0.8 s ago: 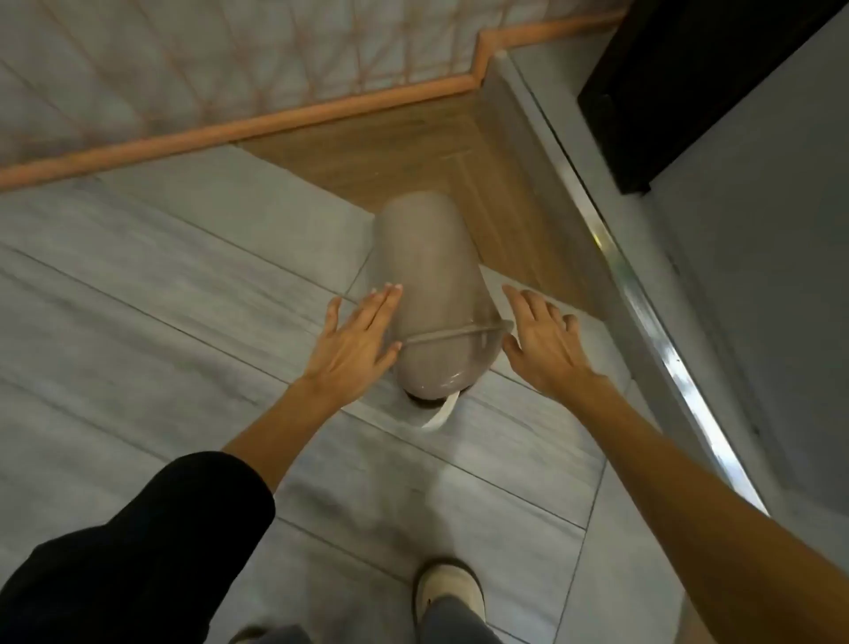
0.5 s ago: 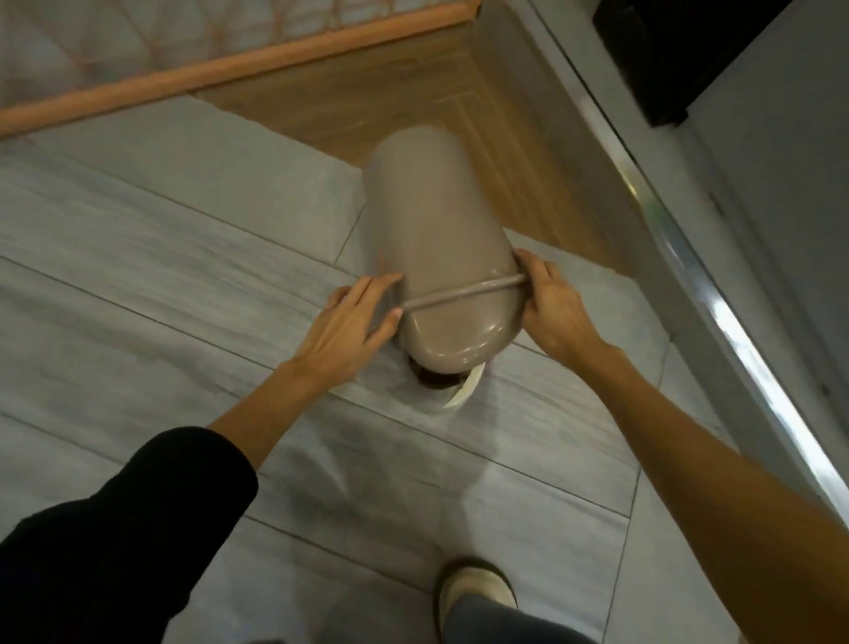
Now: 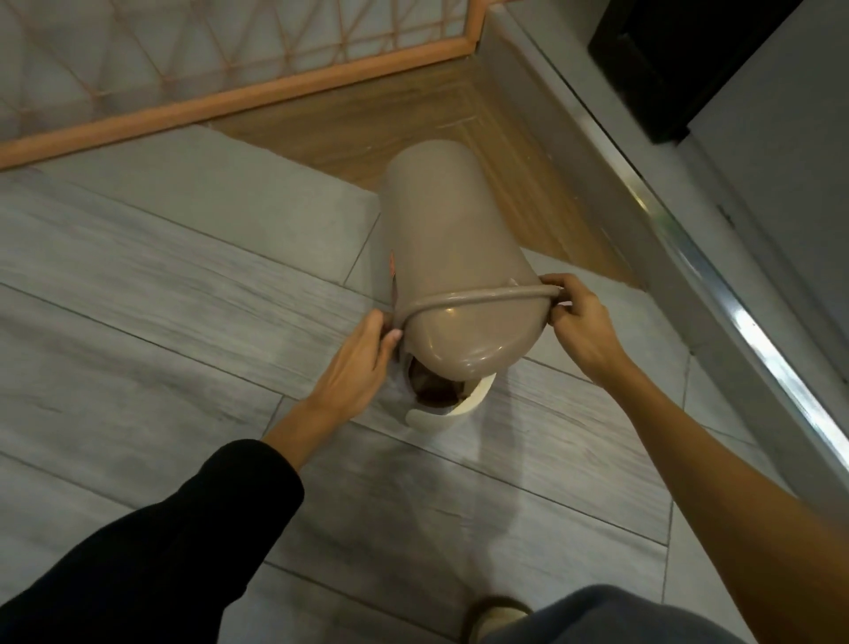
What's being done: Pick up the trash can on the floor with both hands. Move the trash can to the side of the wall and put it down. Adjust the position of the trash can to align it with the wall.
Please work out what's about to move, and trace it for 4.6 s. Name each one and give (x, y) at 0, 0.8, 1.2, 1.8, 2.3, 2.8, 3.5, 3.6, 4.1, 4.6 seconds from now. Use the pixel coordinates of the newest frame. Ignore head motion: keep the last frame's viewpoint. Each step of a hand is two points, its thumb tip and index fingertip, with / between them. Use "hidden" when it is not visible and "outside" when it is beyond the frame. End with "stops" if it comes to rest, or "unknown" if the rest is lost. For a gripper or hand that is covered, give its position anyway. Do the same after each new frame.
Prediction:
taupe trash can with white swing lid: (458, 272) (405, 240) (403, 204) (364, 190) (330, 242) (327, 229) (246, 143) (226, 129) (150, 66) (110, 35)
left hand: (398, 331)/(392, 340) (367, 122)/(361, 142) (293, 84)/(311, 128) (227, 96)/(266, 159) (231, 169)/(137, 139) (349, 312)/(311, 174) (269, 212)/(201, 73) (249, 197)/(175, 56) (164, 120)/outside (115, 75)/outside
right hand: (563, 307)/(541, 280) (527, 208)/(502, 199) (520, 182)/(495, 171) (479, 190)/(455, 181) (451, 218)/(445, 146) (407, 293)/(360, 148) (325, 192)/(259, 37) (305, 179)/(233, 21) (223, 109)/outside (180, 62)/outside

